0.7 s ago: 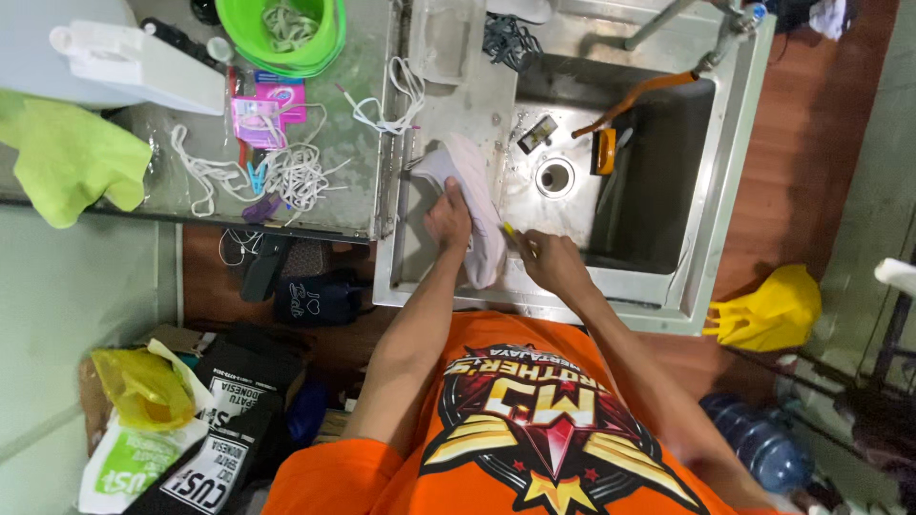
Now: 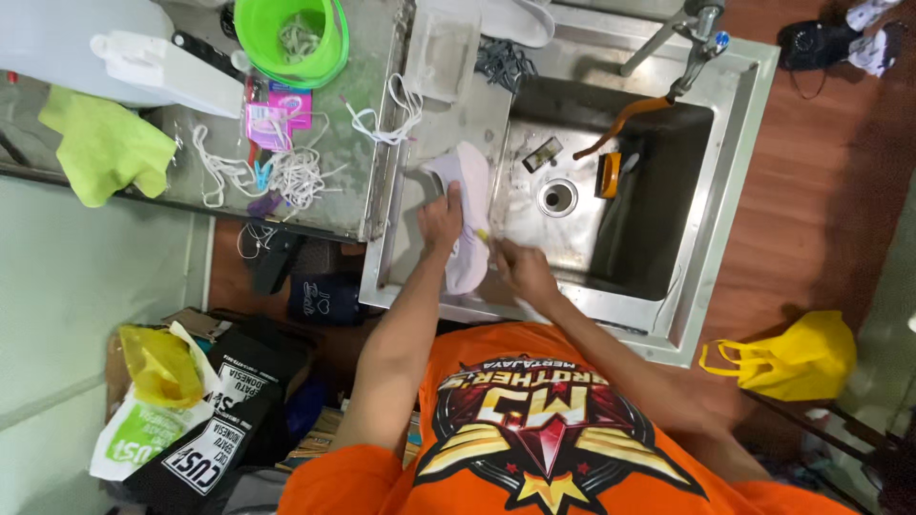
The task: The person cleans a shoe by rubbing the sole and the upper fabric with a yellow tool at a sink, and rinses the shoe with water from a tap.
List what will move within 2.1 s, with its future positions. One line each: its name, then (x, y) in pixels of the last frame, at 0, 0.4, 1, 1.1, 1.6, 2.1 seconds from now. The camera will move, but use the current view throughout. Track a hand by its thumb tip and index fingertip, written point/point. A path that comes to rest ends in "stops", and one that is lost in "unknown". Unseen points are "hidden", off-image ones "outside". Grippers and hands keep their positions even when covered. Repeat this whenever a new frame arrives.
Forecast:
pale pink shoe: (465, 215) (469, 217) (462, 220) (464, 221) (463, 218) (437, 226)
yellow-headed scrubbing brush: (487, 239) (489, 229) (478, 175) (488, 212) (488, 212) (478, 226)
left hand: (458, 183)/(453, 210) (470, 187)/(463, 214) (463, 188)/(454, 216) (459, 195)/(450, 210) (456, 185)/(454, 216) (439, 185)/(421, 191)
right hand: (498, 252)/(490, 247) (496, 248)/(490, 240) (482, 186)/(479, 189) (489, 231)/(489, 228) (491, 226)/(491, 221) (485, 239)/(481, 232)

